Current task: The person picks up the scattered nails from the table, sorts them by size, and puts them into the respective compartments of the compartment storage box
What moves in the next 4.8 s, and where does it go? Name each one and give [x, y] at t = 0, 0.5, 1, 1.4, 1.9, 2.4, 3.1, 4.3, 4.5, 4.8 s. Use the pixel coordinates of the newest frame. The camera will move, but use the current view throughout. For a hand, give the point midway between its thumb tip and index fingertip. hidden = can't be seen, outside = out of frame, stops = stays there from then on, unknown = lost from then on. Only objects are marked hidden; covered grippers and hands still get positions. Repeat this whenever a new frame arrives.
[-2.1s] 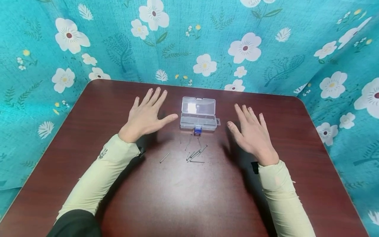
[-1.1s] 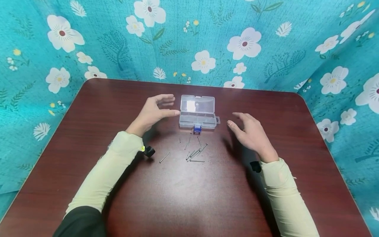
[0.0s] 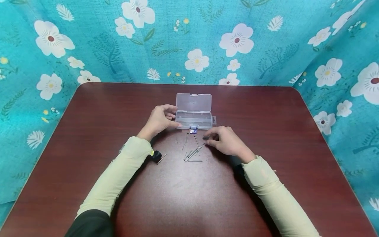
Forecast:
long steel nail: [198, 149] [198, 151] [200, 149] [203, 143] [205, 129] [204, 121] [201, 117] stops
right hand: [208, 140] [207, 147] [213, 147] [214, 141] [217, 129] [214, 120] [210, 116] [207, 114] [206, 122] [200, 137]

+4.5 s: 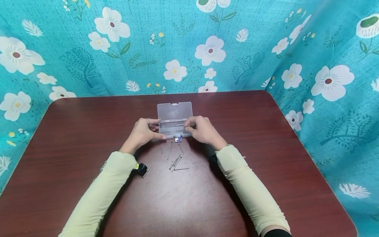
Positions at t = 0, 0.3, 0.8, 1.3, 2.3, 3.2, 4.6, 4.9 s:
thin steel nail: [181, 149] [181, 149] hidden hidden [186, 130] [187, 127] [188, 133] [188, 133]
right hand: [188, 129] [183, 143] [182, 153] [189, 152] [192, 129] [193, 123] [187, 167] [189, 170]

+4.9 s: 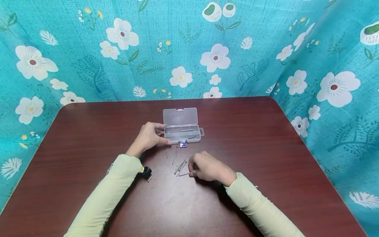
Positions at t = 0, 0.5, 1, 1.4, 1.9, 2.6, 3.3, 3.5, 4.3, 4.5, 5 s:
medium steel nail: [185, 174] [187, 163] [192, 137] [192, 134] [191, 134] hidden hidden hidden hidden hidden hidden
thick steel nail: [181, 167] [181, 167] [181, 167] [181, 167] [181, 167] [181, 167] [179, 166] [180, 164] [192, 135] [192, 134] [192, 129]
right hand: [194, 175] [196, 164] [200, 137] [200, 130] [198, 130] [194, 141] [189, 162] [189, 162] [198, 134] [200, 130] [201, 127]

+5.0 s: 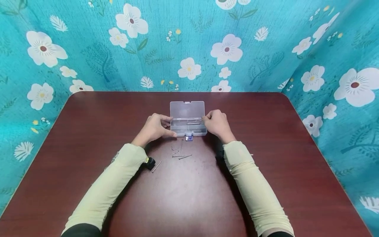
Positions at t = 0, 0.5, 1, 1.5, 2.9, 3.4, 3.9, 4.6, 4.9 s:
medium steel nail: [185, 157] [185, 157] [185, 157] [185, 157] [197, 131] [196, 129] [195, 130] hidden hidden
right hand: [209, 121] [209, 122] [205, 119] [194, 145] [205, 131] [203, 127] [200, 127] [188, 148] [195, 149]

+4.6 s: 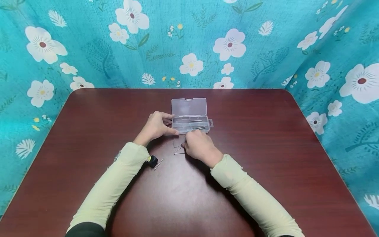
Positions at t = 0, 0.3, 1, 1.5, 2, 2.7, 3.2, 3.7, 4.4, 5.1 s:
medium steel nail: [180, 153] [180, 153] [180, 153] [180, 153] [180, 153] [180, 153] [180, 153] [180, 155] [182, 153] [195, 133]
thin steel nail: hidden hidden [189, 146] [200, 128] [198, 124] hidden hidden hidden hidden hidden
right hand: [191, 146] [197, 147] [198, 146] [208, 128] [206, 122] [199, 131] [189, 148] [189, 156] [192, 149] [203, 131]

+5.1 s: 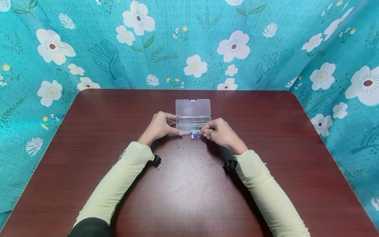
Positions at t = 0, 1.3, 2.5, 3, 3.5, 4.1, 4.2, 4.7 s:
shiny steel nail: [162, 164] [162, 164] [186, 139] [201, 126] [202, 126] [199, 128] hidden hidden
right hand: [207, 132] [175, 158] [192, 140] [209, 125] [209, 123] [205, 126] [202, 129] [186, 146]

